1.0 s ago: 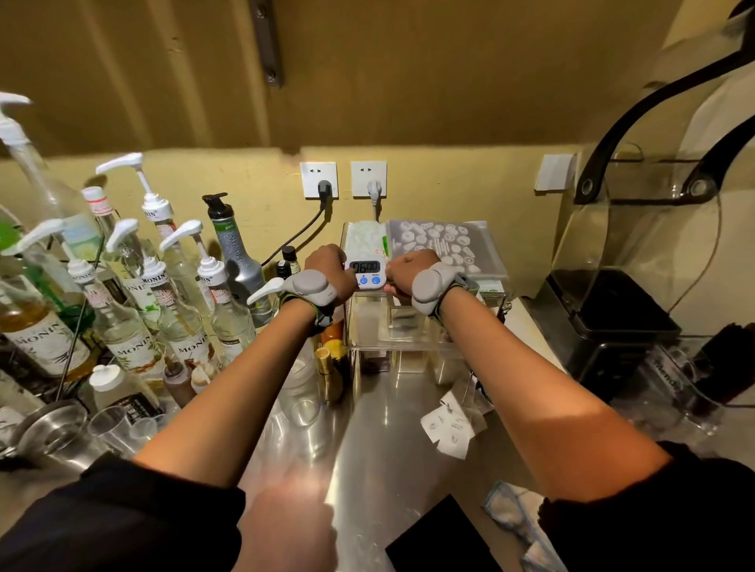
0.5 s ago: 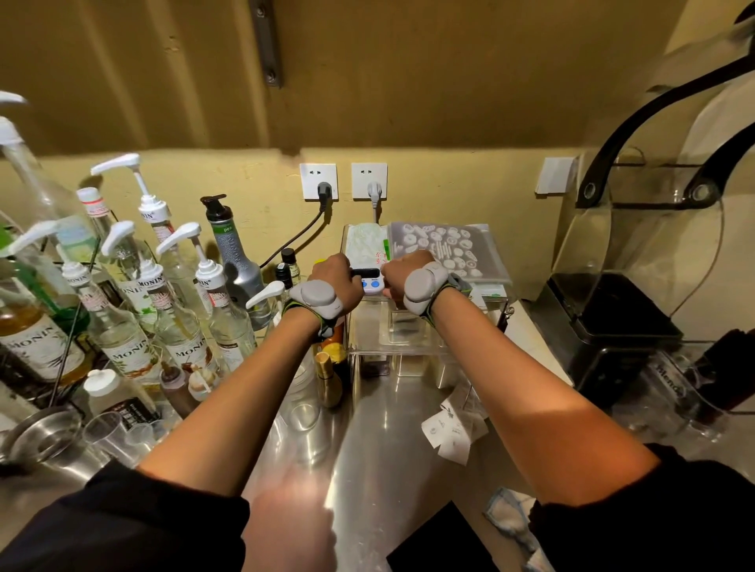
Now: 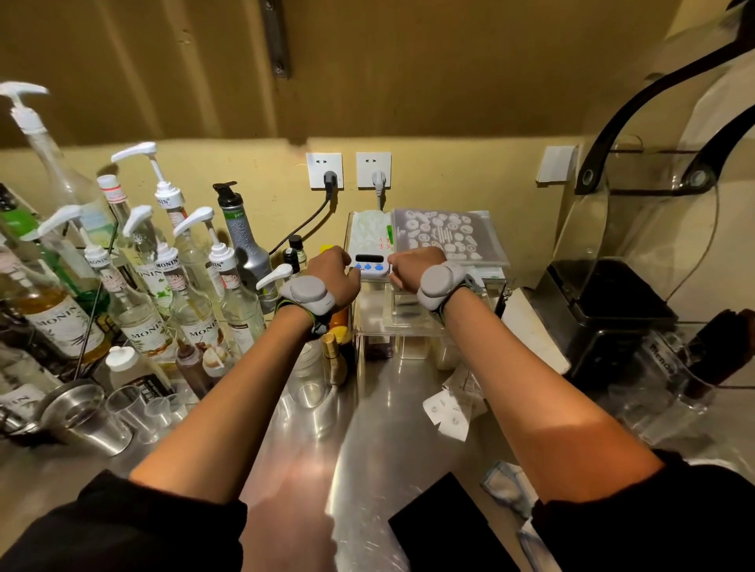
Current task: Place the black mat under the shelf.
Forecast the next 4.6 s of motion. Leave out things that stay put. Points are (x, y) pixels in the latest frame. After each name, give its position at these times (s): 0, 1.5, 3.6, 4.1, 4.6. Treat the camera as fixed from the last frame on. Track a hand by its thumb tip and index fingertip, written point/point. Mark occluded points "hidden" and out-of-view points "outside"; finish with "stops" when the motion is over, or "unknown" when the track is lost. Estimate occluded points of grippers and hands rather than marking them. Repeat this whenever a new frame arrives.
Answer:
black square mat: (452, 534) (457, 555) (395, 376) (395, 377) (403, 381)
left hand: (356, 265)/(345, 260) (406, 524)/(392, 519) (377, 369)/(364, 360) (378, 375)/(365, 361) (405, 382)/(393, 369)
right hand: (397, 265)/(395, 270) (468, 500)/(466, 492) unknown

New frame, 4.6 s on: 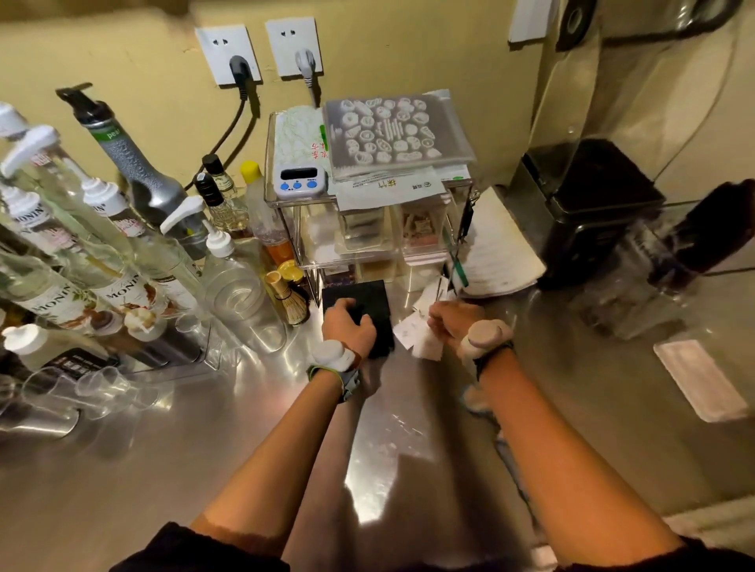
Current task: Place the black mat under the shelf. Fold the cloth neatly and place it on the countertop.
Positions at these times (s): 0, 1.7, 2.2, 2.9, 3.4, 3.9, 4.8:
black square mat: (360, 316) (381, 336) stops
white cloth with blue trim: (495, 434) (483, 388) (482, 310) (485, 310) (496, 310) (507, 319) (526, 334)
left hand: (366, 314)/(353, 301) (513, 330)/(533, 335) (539, 263)/(562, 266) (538, 256)/(538, 250) (483, 270)/(493, 265) (491, 304)/(486, 300) (554, 299)/(542, 302)
right hand: (432, 312)/(433, 309) (564, 425)/(567, 421) (522, 376)/(507, 387) (565, 333)/(555, 326) (603, 328)/(616, 313) (617, 343)/(619, 324) (641, 325)/(635, 334)

